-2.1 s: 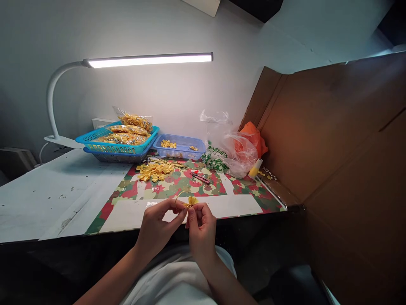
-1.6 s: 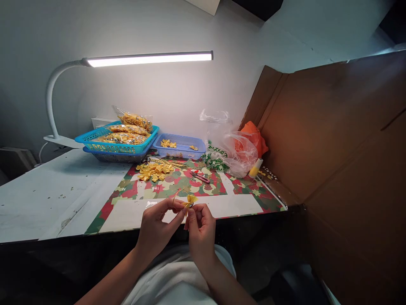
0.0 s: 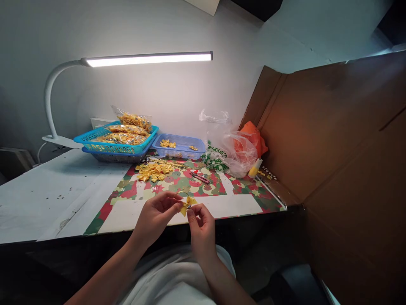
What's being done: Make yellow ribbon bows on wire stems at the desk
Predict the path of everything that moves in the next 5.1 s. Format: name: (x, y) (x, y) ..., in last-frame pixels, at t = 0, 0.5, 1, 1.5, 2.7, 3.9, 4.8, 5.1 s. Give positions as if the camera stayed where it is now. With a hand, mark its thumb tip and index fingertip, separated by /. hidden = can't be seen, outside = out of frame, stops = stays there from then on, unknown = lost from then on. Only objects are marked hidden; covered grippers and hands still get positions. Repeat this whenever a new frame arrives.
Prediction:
left hand: (184, 203)/(182, 201) (184, 208)/(184, 210) (187, 204)/(184, 209) (187, 204)/(184, 207) (186, 206)/(185, 209) (185, 207)/(183, 207) (187, 205)/(186, 212) (186, 202)/(185, 211)

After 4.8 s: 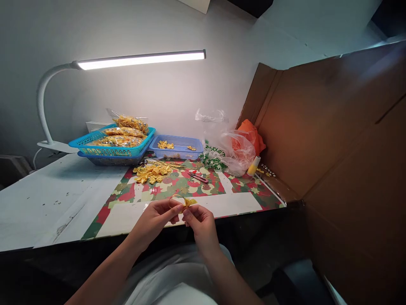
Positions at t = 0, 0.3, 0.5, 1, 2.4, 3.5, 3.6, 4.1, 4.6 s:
yellow ribbon bow with thin gold wire: (188, 203) (188, 203) (189, 202) (188, 203) (185, 200) (182, 196) (183, 196) (186, 203) (185, 201)
left hand: (185, 205)/(184, 212) (184, 203)/(184, 211) (184, 204)/(184, 212) (185, 207)/(182, 216) (185, 203)/(180, 209) (184, 198)/(180, 203) (185, 199)/(180, 204) (186, 204)/(180, 210) (187, 203)/(182, 208)
right hand: (184, 210)/(184, 215) (184, 210)/(186, 213) (186, 209)/(186, 213) (191, 210)/(187, 216) (189, 206)/(185, 207) (197, 198)/(193, 201) (197, 195)/(193, 198) (202, 193)/(200, 194) (197, 195)/(196, 196)

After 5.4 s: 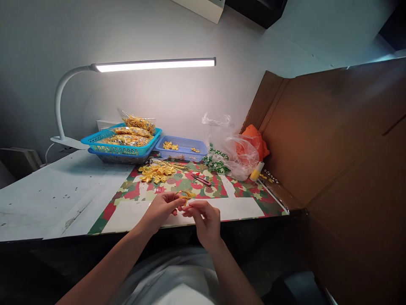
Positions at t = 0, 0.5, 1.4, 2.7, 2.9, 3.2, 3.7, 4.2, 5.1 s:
yellow ribbon bow with thin gold wire: (187, 197) (186, 197) (187, 198) (184, 186) (185, 186) (185, 186) (179, 176) (178, 179) (176, 181)
left hand: (188, 200)/(182, 206) (189, 201)/(184, 206) (188, 200)/(182, 205) (185, 187)/(179, 186) (186, 180)/(178, 180) (191, 170)/(189, 171) (187, 167)/(186, 169) (186, 170)/(186, 176) (182, 172)/(181, 178)
right hand: (191, 209)/(187, 206) (192, 204)/(193, 201) (218, 189)/(218, 187) (192, 155)/(193, 153) (192, 156)/(193, 155) (191, 156)/(189, 155) (183, 168)/(183, 168) (187, 165)/(184, 165) (188, 167)/(188, 170)

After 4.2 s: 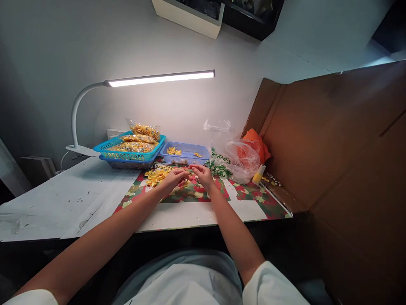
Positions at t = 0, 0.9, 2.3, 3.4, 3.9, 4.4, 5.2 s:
yellow ribbon bow with thin gold wire: (182, 182) (180, 185) (181, 179) (189, 189) stops
left hand: (189, 174)/(189, 180) (185, 175)/(184, 181) (185, 174)/(184, 180) (189, 176)/(187, 180) (188, 185)/(183, 186) (187, 186)/(188, 186) (197, 181)/(195, 180)
right hand: (190, 169)/(188, 169) (191, 171)/(191, 174) (193, 172)/(192, 171) (187, 176)/(189, 180) (193, 173)/(195, 176) (197, 170)/(198, 173) (196, 170)/(196, 173)

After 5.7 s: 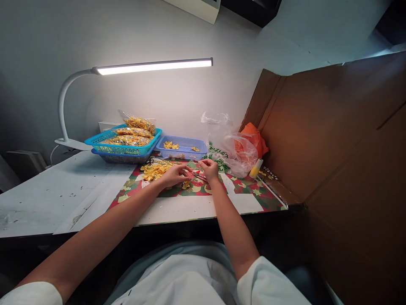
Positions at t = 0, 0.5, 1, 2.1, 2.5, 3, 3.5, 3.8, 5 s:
right hand: (200, 161)/(199, 163) (198, 165)/(198, 168) (193, 175)/(191, 176) (192, 175)/(189, 176) (192, 175)/(189, 177) (193, 174)/(190, 176) (194, 173)/(192, 176) (193, 173)/(191, 176) (195, 171)/(194, 175)

